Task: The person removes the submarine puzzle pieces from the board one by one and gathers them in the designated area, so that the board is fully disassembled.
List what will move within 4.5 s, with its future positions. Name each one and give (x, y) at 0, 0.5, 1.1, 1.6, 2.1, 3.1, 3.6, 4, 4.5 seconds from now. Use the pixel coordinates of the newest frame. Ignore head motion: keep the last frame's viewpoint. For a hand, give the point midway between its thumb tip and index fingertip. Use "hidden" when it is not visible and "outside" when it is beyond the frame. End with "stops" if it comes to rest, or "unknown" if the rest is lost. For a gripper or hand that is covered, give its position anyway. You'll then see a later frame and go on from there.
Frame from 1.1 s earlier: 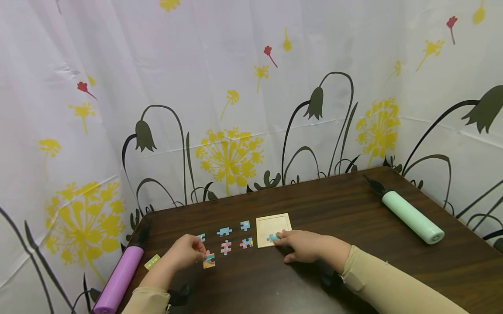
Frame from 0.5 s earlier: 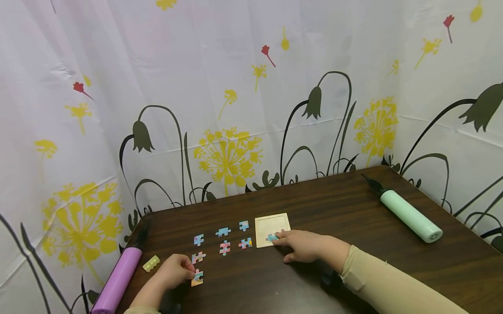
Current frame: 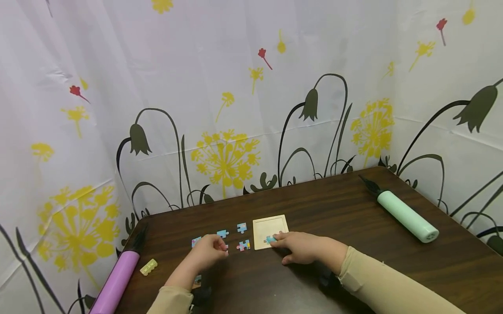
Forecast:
teal edge puzzle piece: (270, 240) (270, 240) (271, 239) (271, 239) (271, 239) (258, 236) (225, 258) (223, 273) (220, 273)
left hand: (217, 251) (258, 237) (257, 237) (256, 238) (260, 238) (244, 230) (211, 252) (209, 267) (214, 257)
right hand: (267, 251) (266, 250) (268, 252) (277, 249) unknown

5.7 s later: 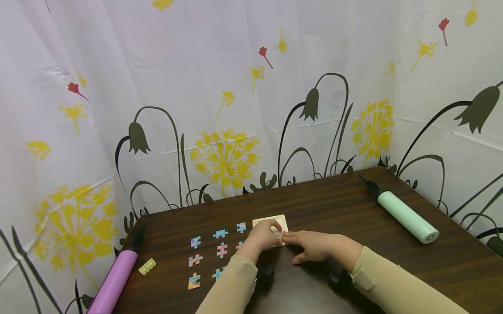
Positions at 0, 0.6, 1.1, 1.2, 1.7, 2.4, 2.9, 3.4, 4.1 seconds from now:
yellow-orange corner puzzle piece: (280, 237) (282, 237) (282, 237) (283, 236) (282, 235) (254, 235) (244, 261) (246, 266) hidden
left hand: (271, 236) (271, 235) (271, 235) (271, 235) (271, 232) (242, 226) (233, 250) (235, 257) (260, 259)

